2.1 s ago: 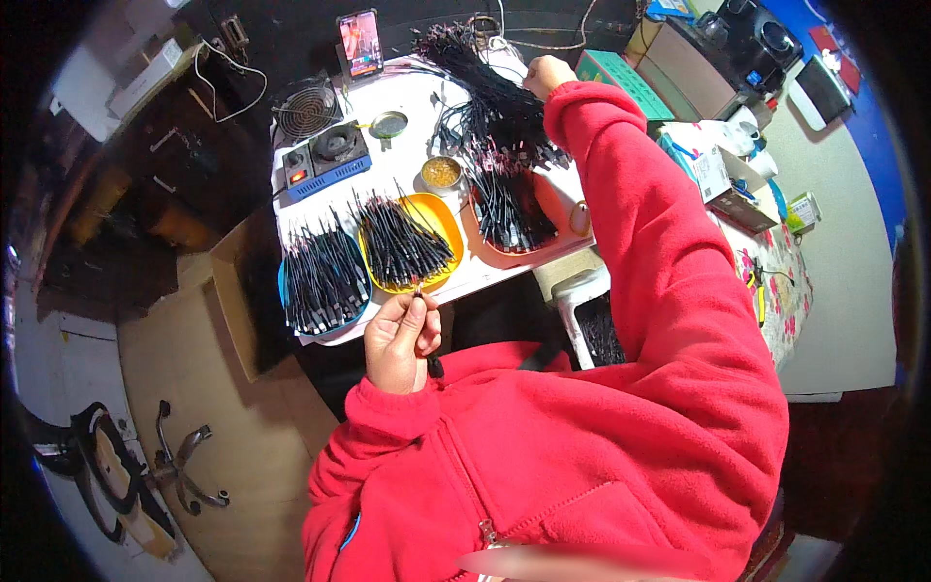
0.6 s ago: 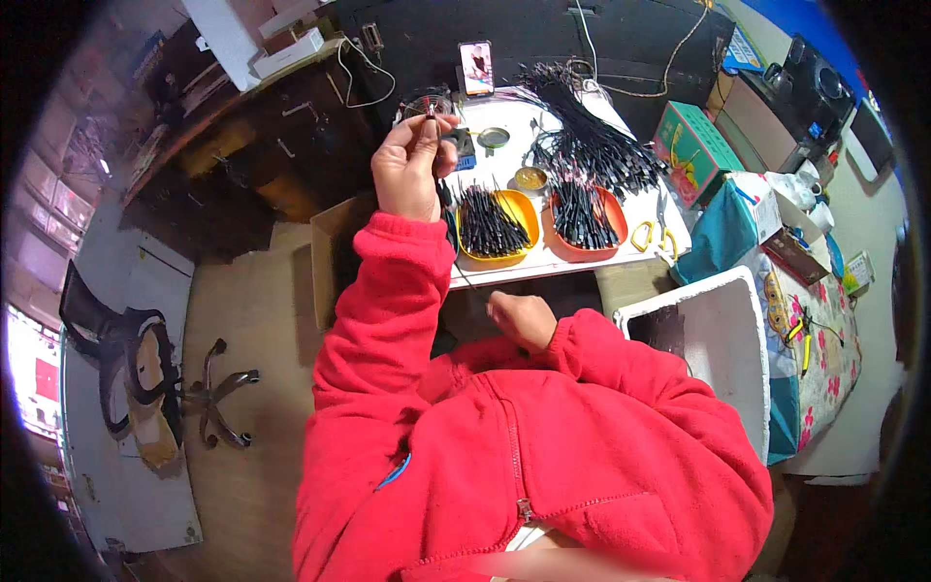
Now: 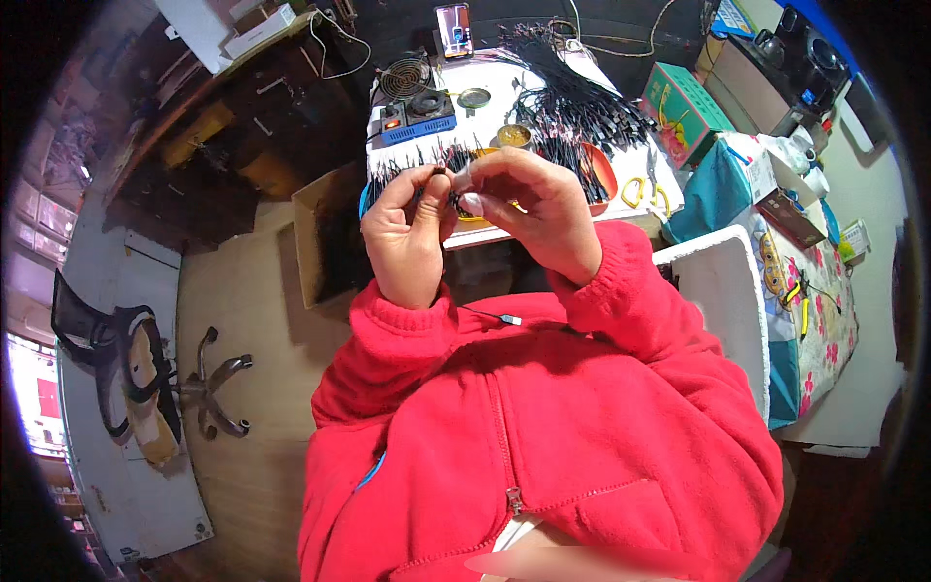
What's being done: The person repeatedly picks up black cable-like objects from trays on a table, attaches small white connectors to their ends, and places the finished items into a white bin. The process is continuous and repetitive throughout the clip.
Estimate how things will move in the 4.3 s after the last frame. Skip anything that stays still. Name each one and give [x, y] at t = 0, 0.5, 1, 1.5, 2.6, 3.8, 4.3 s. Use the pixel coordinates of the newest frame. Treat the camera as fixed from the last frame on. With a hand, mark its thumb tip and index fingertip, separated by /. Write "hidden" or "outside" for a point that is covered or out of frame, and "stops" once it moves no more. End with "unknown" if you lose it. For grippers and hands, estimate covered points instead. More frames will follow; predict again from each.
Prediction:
bunch of short black cables: [442, 196] [461, 193] [493, 221] [496, 229] [497, 242] [507, 263] [503, 274]
long black USB cable: [477, 310] [448, 337] hidden hidden hidden hidden hidden
left hand: [440, 177]/[448, 174] [459, 190]/[466, 192] [489, 221]/[502, 229] [491, 235]/[504, 224] [497, 251]/[505, 245] [493, 278]/[498, 265] [495, 282]/[500, 280]
right hand: [470, 200]/[470, 181] [482, 186]/[489, 183] [518, 219]/[513, 208] [521, 216]/[515, 209] [512, 221]/[516, 247] [523, 260]/[520, 263] [524, 275]/[522, 259]

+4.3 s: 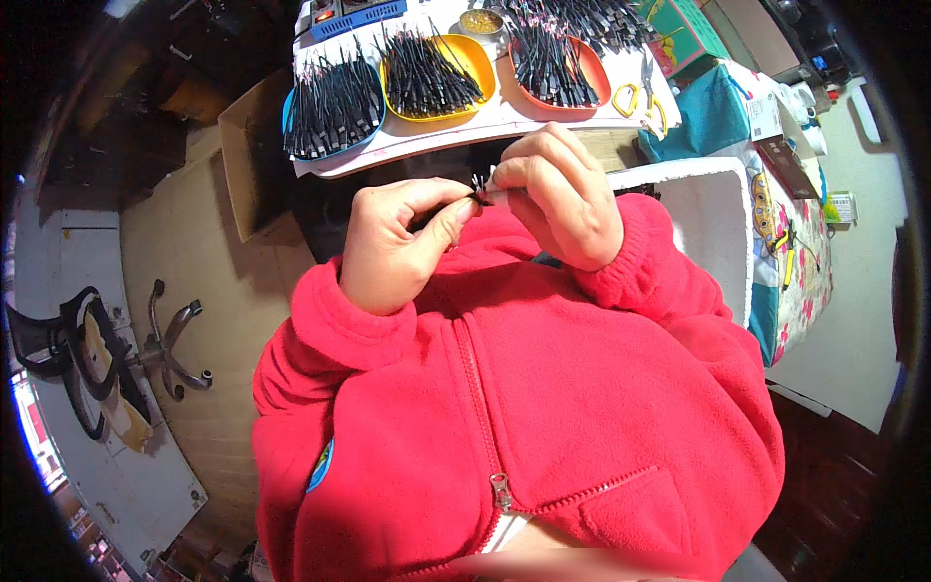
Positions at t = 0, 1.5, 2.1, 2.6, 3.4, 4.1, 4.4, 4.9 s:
bunch of short black cables: [474, 198] [473, 240] [463, 230] [482, 234] [476, 231] [476, 176] [456, 25] [452, 24]
left hand: [464, 209]/[469, 204] [459, 245]/[475, 237] [436, 230]/[458, 219] [466, 237]/[473, 224] [467, 240]/[475, 225] [457, 187]/[461, 170] [435, 35]/[438, 25] [435, 21]/[440, 23]
right hand: [503, 199]/[503, 180] [503, 241]/[497, 228] [512, 231]/[494, 204] [501, 230]/[497, 234] [499, 231]/[502, 221] [489, 185]/[502, 164] [517, 137]/[521, 122] [491, 163]/[487, 154]

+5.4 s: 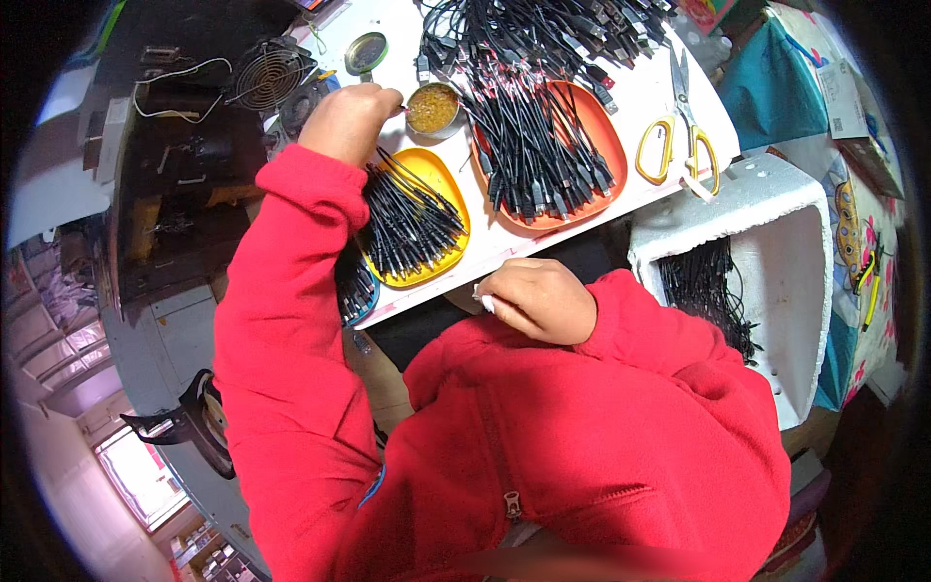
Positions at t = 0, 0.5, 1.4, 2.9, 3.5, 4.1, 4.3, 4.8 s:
bunch of short black cables: [404, 108] [285, 123] [301, 113] [781, 275] hidden hidden hidden hidden
long black USB cable: [359, 342] [371, 336] [362, 323] [753, 375] hidden hidden hidden hidden
short black cable: hidden hidden hidden hidden hidden [269, 300] [335, 350] [356, 394]
left hand: [384, 111]/[390, 106] [281, 126]/[277, 120] [295, 110]/[294, 106] [302, 306]/[293, 292] [320, 250]/[314, 258] [259, 296]/[263, 294] [299, 304]/[303, 296] [325, 372]/[328, 361]
right hand: [494, 303]/[489, 293] [501, 296]/[497, 286] [501, 296]/[497, 285] [769, 319]/[763, 330] [683, 294]/[695, 293] [424, 157]/[445, 151] [425, 148]/[444, 142] [395, 386]/[410, 377]

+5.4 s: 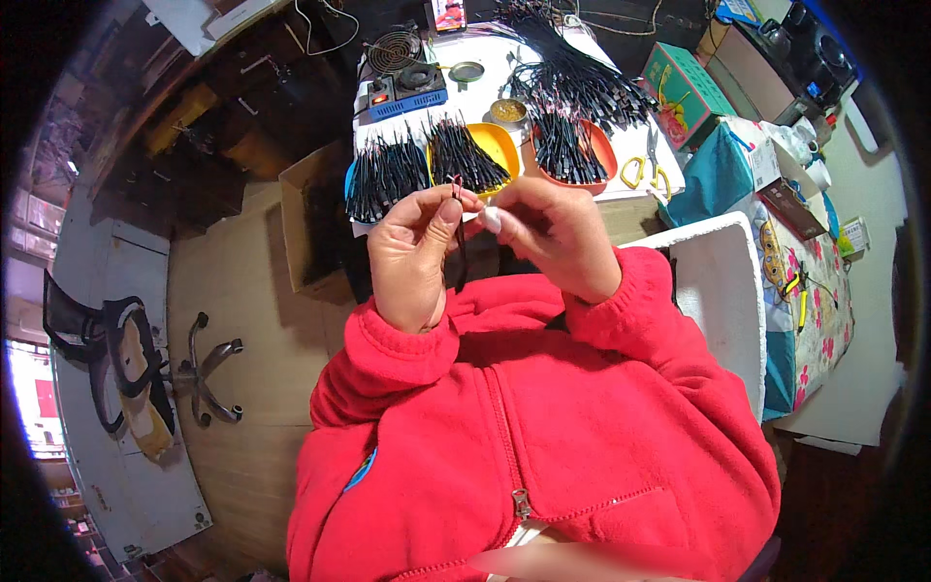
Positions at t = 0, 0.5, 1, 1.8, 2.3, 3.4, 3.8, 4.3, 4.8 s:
short black cable: [458, 240] [471, 246] [468, 278] [488, 235] [486, 212] [481, 208] [490, 230] [501, 233] [495, 240]
short black cable: [463, 247] [473, 246] [477, 280] hidden hidden hidden hidden hidden hidden
short black cable: hidden hidden hidden hidden [586, 141] [529, 200] [496, 233] hidden hidden
left hand: [449, 203]/[461, 190] [471, 215]/[477, 202] [464, 224]/[477, 219] [489, 243]/[494, 232] [484, 214]/[491, 211] [482, 189]/[488, 175] [490, 199]/[495, 184] [502, 207]/[511, 203] [494, 210]/[504, 205]
right hand: [489, 222]/[494, 214] [494, 208]/[492, 193] [495, 209]/[489, 198] [501, 214]/[482, 213] [594, 137]/[603, 142] [541, 172]/[540, 172] [506, 217]/[509, 205] [513, 198]/[515, 188] [524, 193]/[516, 193]

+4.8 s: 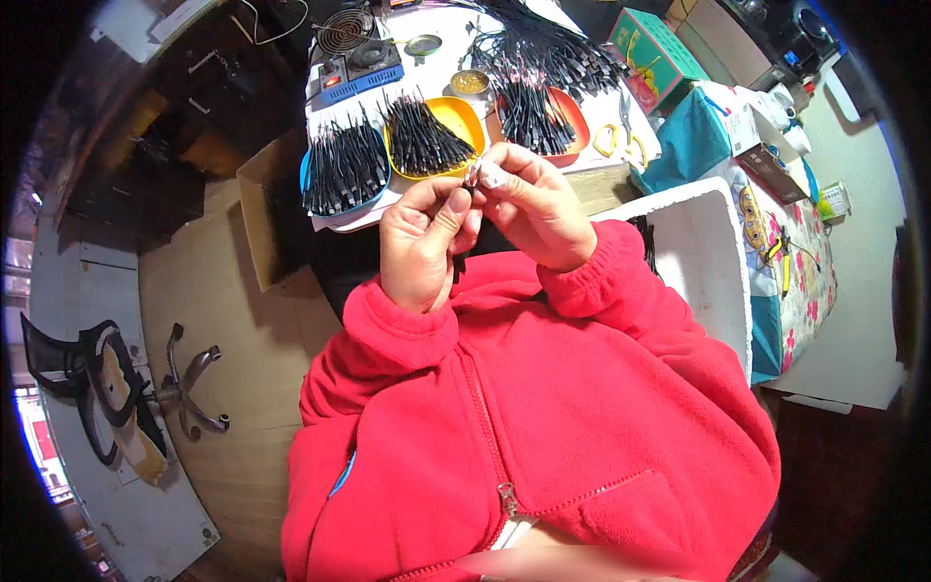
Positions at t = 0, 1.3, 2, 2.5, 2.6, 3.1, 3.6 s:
short black cable: [464, 226] [410, 164] [335, 135] [355, 195] [362, 184] [345, 180] [412, 161]
long black USB cable: hidden outside [434, 205] [416, 327] [411, 330] [425, 354] [451, 319]
left hand: [461, 192]/[472, 185] [405, 169]/[418, 177] [305, 106]/[334, 99] [346, 204]/[356, 197] [351, 199]/[359, 191] [326, 164]/[344, 149] [402, 156]/[427, 160]
right hand: [494, 171]/[485, 171] [538, 12]/[547, 8] [467, 219]/[475, 207] [356, 101]/[345, 108] [330, 91]/[327, 96] [375, 147]/[382, 128] [442, 149]/[431, 138]

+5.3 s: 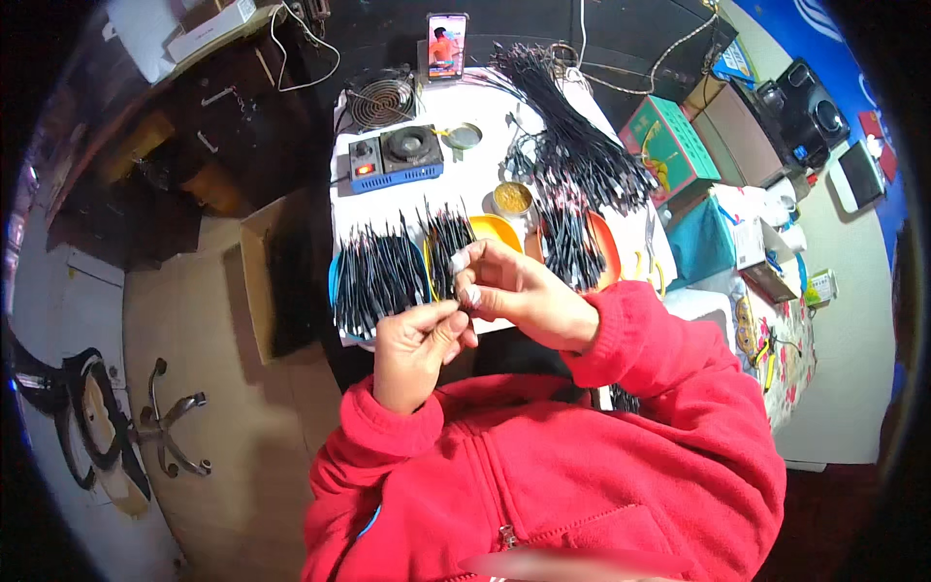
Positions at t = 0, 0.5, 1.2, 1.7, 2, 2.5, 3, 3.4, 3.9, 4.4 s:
short black cable: [461, 306] [442, 286] [444, 287] [499, 399] [506, 402] [499, 385] [504, 388] [504, 400] [514, 404] [511, 388]
long black USB cable: hidden hidden hidden [511, 454] [526, 454] [523, 439] [523, 440] [524, 436] [526, 435] [513, 429]
left hand: [462, 313]/[473, 307] [433, 293]/[447, 297] [440, 299]/[454, 300] [493, 409]/[503, 407] [499, 414]/[509, 413] [492, 396]/[503, 386] [496, 403]/[506, 401] [497, 409]/[504, 414] [508, 411]/[513, 413] [502, 402]/[505, 390]
right hand: [470, 292]/[456, 269] [479, 79]/[459, 76] [558, 195]/[551, 198] [514, 386]/[526, 384] [553, 337]/[554, 351] [515, 384]/[483, 354] [521, 378]/[521, 378] [543, 386]/[537, 365] [536, 397]/[537, 390] [534, 386]/[528, 377]

